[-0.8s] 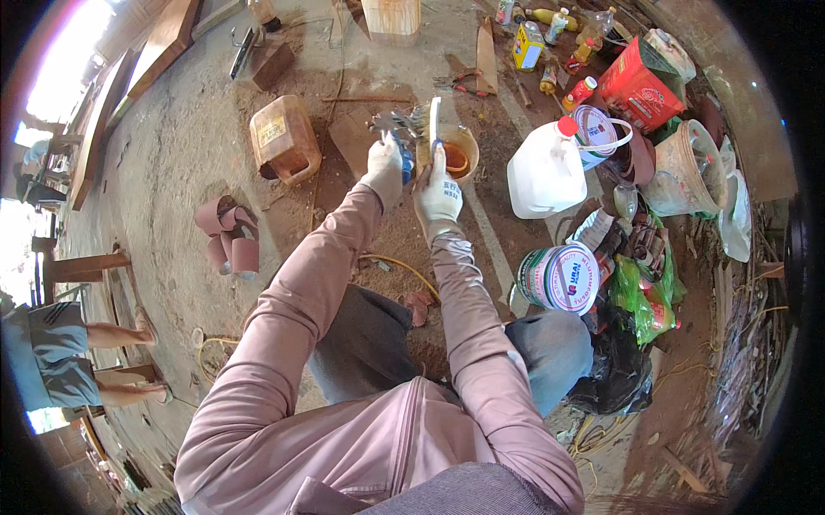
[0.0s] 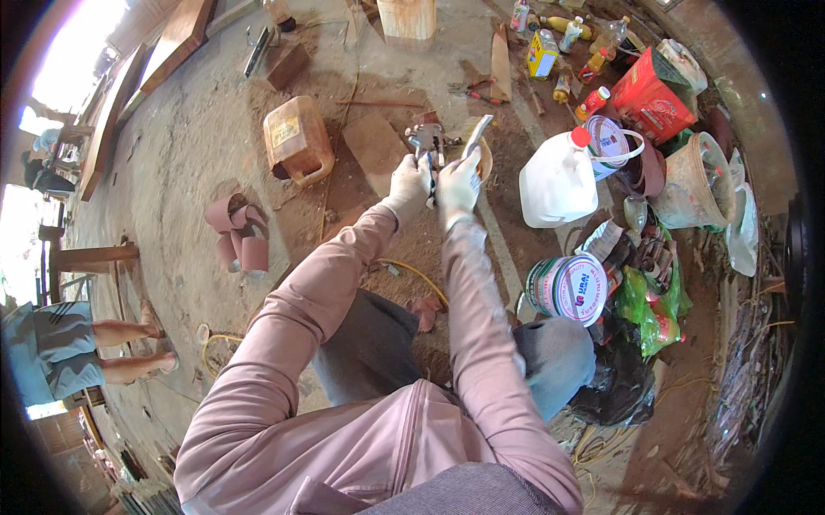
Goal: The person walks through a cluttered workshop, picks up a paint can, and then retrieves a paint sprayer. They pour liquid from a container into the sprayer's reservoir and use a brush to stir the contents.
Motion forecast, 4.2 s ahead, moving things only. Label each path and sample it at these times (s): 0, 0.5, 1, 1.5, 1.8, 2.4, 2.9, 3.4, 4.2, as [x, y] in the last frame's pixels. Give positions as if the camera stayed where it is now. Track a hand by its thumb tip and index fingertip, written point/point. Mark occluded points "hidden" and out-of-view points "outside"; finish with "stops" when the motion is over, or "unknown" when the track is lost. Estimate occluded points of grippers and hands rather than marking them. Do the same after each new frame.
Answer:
metal paint spray gun: [427, 140] [418, 139] [428, 135] [426, 150] [421, 150] [442, 171] [443, 161] [421, 150] [433, 138]
wire brush with white back: [477, 136] [495, 130] [482, 165] [442, 132] [468, 159] [465, 136] [504, 133] [451, 135] [465, 126]
left hand: [423, 156]/[419, 165] [407, 151]/[411, 165] [413, 142]/[420, 161] [414, 142]/[423, 159] [410, 146]/[420, 160] [435, 164]/[437, 179] [442, 169]/[441, 175] [428, 151]/[442, 157] [392, 186]/[380, 188]
right hand: [454, 161]/[478, 146] [486, 154]/[494, 142] [488, 156]/[492, 154] [471, 176]/[461, 157] [512, 183]/[493, 170] [502, 171]/[489, 151] [516, 164]/[523, 165] [442, 175]/[440, 176] [468, 177]/[471, 175]

